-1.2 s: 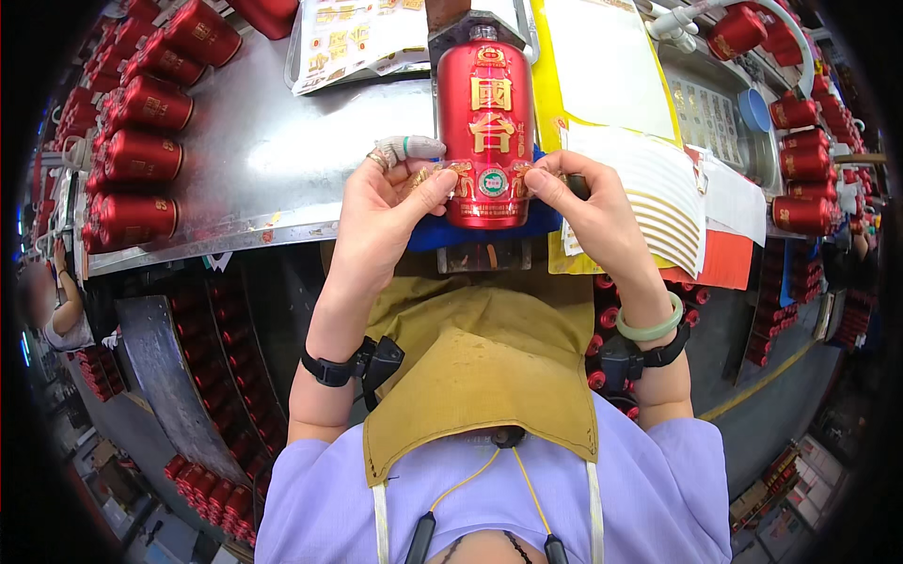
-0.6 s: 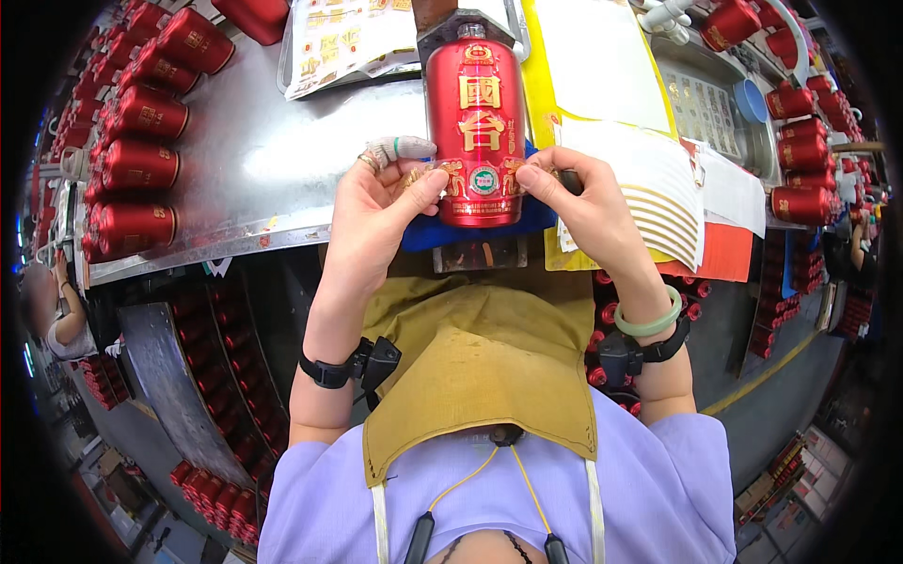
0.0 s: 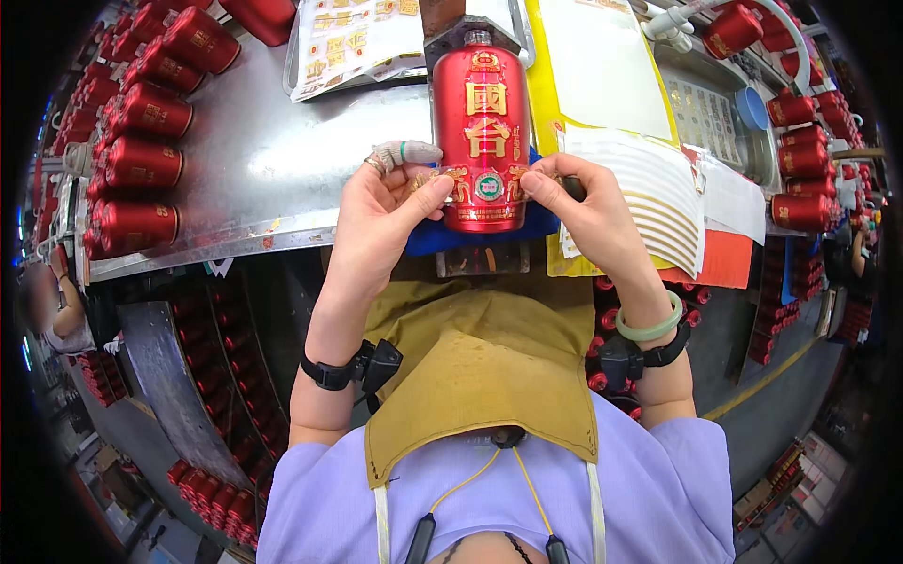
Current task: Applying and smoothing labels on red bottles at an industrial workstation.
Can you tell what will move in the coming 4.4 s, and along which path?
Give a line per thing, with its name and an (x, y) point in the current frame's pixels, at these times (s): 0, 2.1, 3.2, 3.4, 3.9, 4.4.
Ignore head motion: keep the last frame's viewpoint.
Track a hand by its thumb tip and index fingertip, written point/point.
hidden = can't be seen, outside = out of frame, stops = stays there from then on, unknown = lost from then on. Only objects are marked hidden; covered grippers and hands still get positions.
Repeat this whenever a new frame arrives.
left hand: (447, 180)/(434, 161) (440, 230)/(425, 162) (482, 239)/(431, 130) (432, 185)/(425, 125) (464, 195)/(433, 131) (462, 197)/(433, 130)
right hand: (525, 177)/(522, 186) (489, 241)/(538, 121) (512, 208)/(534, 128) (513, 193)/(531, 128) (507, 195)/(529, 127) unknown

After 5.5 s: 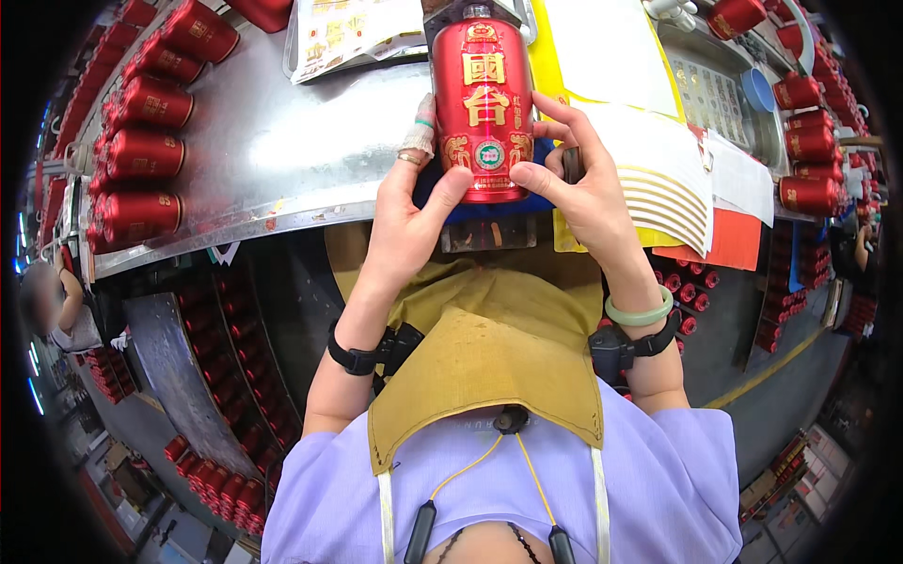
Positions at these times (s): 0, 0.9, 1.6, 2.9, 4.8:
dark scraper card: (571, 164) (573, 155) (567, 153) (567, 163) (446, 159)
left hand: (463, 165)/(433, 108) (479, 201)/(441, 146) (494, 203)/(441, 115) (483, 190)/(429, 90) (502, 195)/(399, 110)
right hand: (510, 173)/(533, 101) (521, 151)/(528, 100) (508, 143)/(525, 113) (578, 137)/(579, 113) (484, 181)/(456, 164)

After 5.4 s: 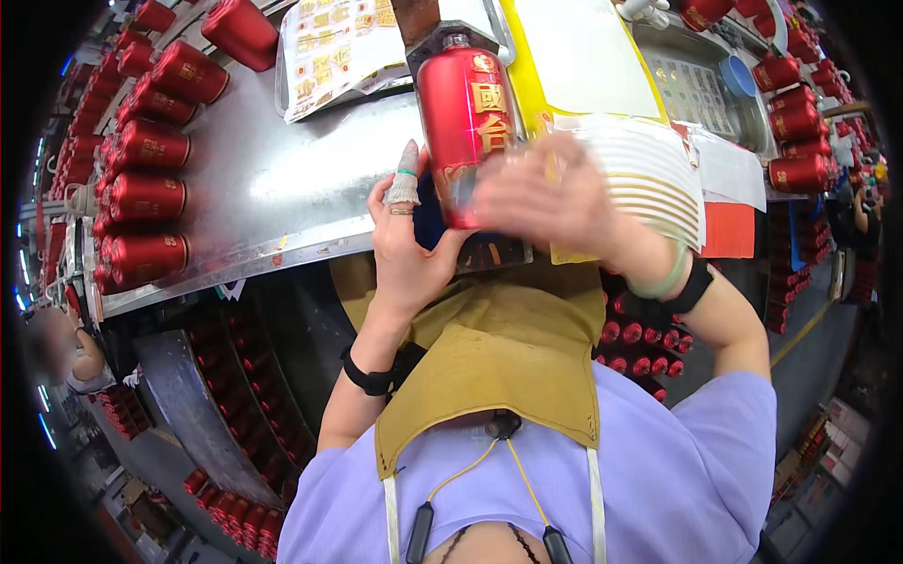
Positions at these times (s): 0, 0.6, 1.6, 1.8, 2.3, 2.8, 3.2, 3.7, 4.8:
dark scraper card: (463, 186) (623, 125) (453, 180) (455, 107) (462, 157) (462, 233) (465, 227) (491, 182) (500, 191)
gold dragon decal with green seal: (454, 180) (481, 180) (472, 184) (470, 185) (458, 188) (470, 182) (467, 179) (457, 182) (481, 181)
left hand: (464, 225)/(424, 154) (462, 213)/(470, 191) (486, 216)/(418, 159) (481, 219)/(422, 157) (483, 217)/(426, 152) (477, 213)/(420, 148) (466, 214)/(426, 149) (462, 213)/(424, 148) (482, 214)/(431, 150)
right hand: (501, 216)/(482, 209) (630, 112)/(641, 89) (472, 180)/(467, 159) (498, 123)/(477, 116) (482, 159)/(481, 140) (502, 234)/(481, 237) (494, 221)/(483, 212) (518, 199)/(505, 191) (532, 200)/(515, 186)

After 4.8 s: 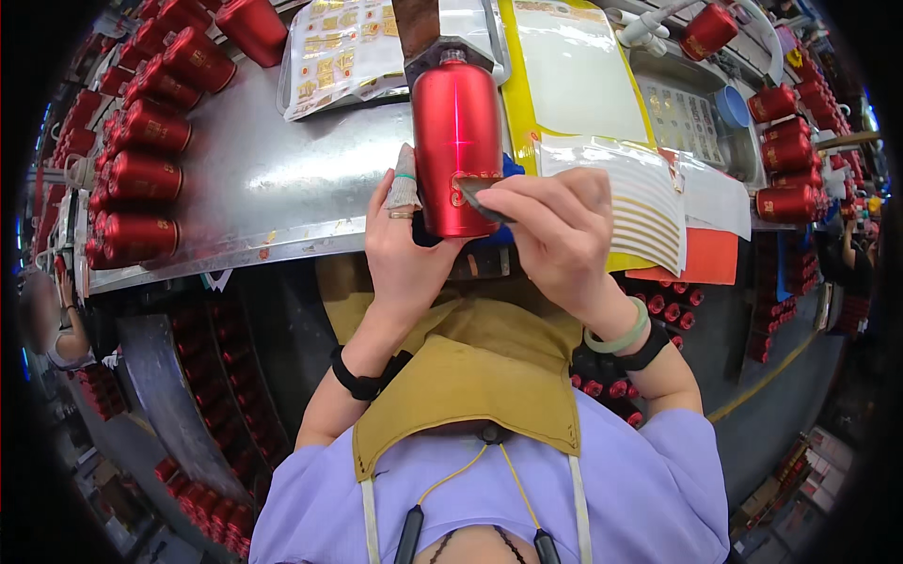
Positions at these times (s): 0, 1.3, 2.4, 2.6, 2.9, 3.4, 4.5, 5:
red bottle with gold characters: (459, 145) hidden hidden hidden hidden (498, 150) (457, 141) (455, 142)
dark scraper card: (483, 200) (610, 251) (578, 243) (579, 249) (575, 252) (578, 250) (606, 182) (608, 192)
gold dragon decal with green seal: (467, 190) hidden hidden hidden hidden (487, 180) (470, 183) (464, 184)
left hand: (465, 222)/(422, 157) (594, 271)/(579, 218) (560, 263)/(559, 223) (560, 264)/(563, 227) (554, 263)/(563, 227) (521, 221)/(525, 180) (466, 233)/(411, 163) (457, 227)/(410, 157)
right hand: (513, 211)/(497, 196) (611, 253)/(616, 233) (578, 249)/(582, 229) (579, 257)/(581, 236) (571, 262)/(573, 241) (571, 246)/(574, 235) (587, 189)/(599, 181) (591, 191)/(602, 190)

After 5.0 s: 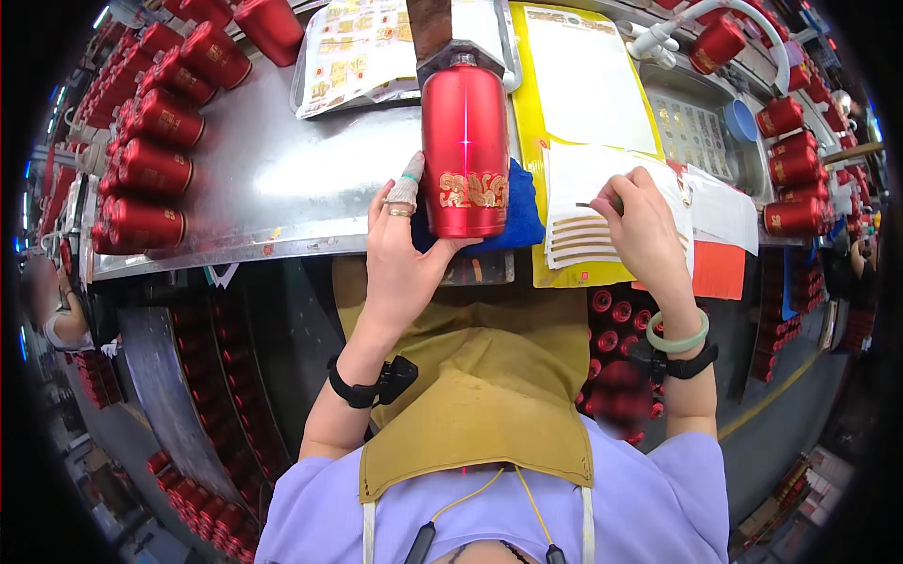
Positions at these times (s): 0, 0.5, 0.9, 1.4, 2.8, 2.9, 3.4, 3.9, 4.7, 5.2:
dark scraper card: (617, 203) (532, 236) (541, 234) (542, 234) (571, 234) (572, 235) (568, 234) (564, 235) (573, 231) (573, 232)
gold dragon decal with green seal: (473, 189) (476, 189) (476, 189) (475, 189) (474, 194) (475, 194) (461, 193) (468, 192) (456, 190) (434, 190)
thin gold strip: (593, 206) (477, 232) (478, 232) (472, 232) (486, 233) (486, 233) (480, 233) (480, 235) (493, 232) (491, 232)
left hand: (465, 232)/(420, 160) (459, 233)/(422, 168) (461, 226)/(424, 166) (442, 224)/(406, 172) (442, 231)/(428, 211) (443, 231)/(430, 212) (445, 232)/(434, 211) (449, 232)/(433, 203) (465, 232)/(456, 206) (452, 227)/(438, 207)
right hand: (599, 202)/(611, 201) (490, 231)/(506, 229) (494, 227)/(514, 232) (493, 227)/(512, 232) (524, 230)/(541, 235) (525, 230)/(542, 235) (523, 229)/(539, 234) (518, 230)/(533, 233) (528, 227)/(543, 234) (528, 228)/(543, 233)

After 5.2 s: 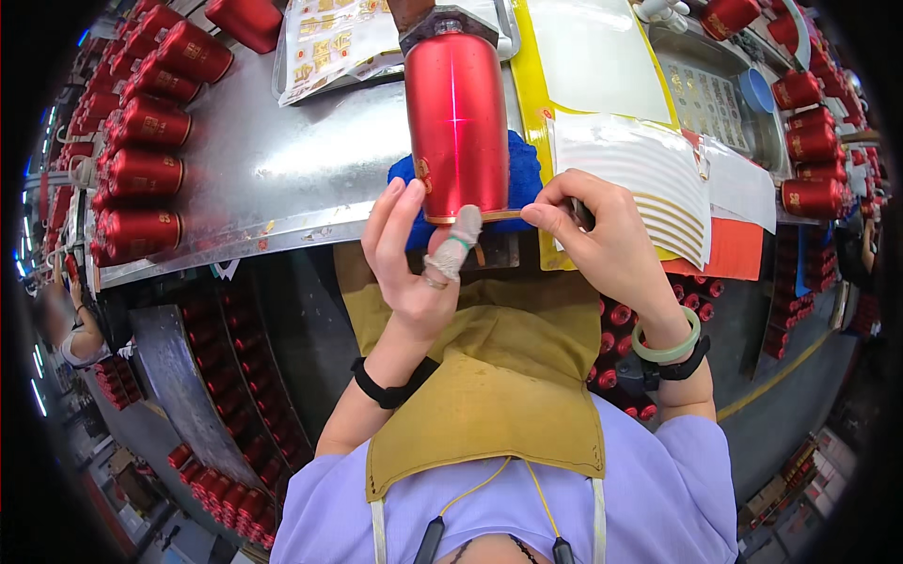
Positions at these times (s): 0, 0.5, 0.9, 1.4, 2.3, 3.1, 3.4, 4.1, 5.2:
dark scraper card: (580, 213) (563, 215) (573, 203) (545, 207) (541, 206) (593, 242) (585, 243) (548, 214) (546, 216)
gold dragon decal with green seal: (422, 173) (501, 166) (481, 169) (478, 169) (481, 168) (475, 168) (456, 173) (469, 171) (469, 171)
thin gold strip: (488, 216) (479, 215) (479, 217) (476, 217) (479, 216) (476, 213) (465, 216) (473, 215) (473, 216)
left hand: (446, 212)/(426, 193) (443, 217)/(427, 198) (440, 217)/(436, 196) (436, 220)/(426, 200) (440, 227)/(446, 211) (450, 213)/(437, 186) (447, 217)/(401, 164) (440, 220)/(407, 126) (446, 209)/(388, 132)
right hand: (529, 210)/(547, 213) (509, 211)/(529, 212) (525, 198)/(541, 201) (486, 200)/(513, 205) (494, 189)/(507, 205) (598, 165)/(573, 188) (588, 167)/(566, 192) (481, 235)/(524, 147) (483, 229)/(509, 156)

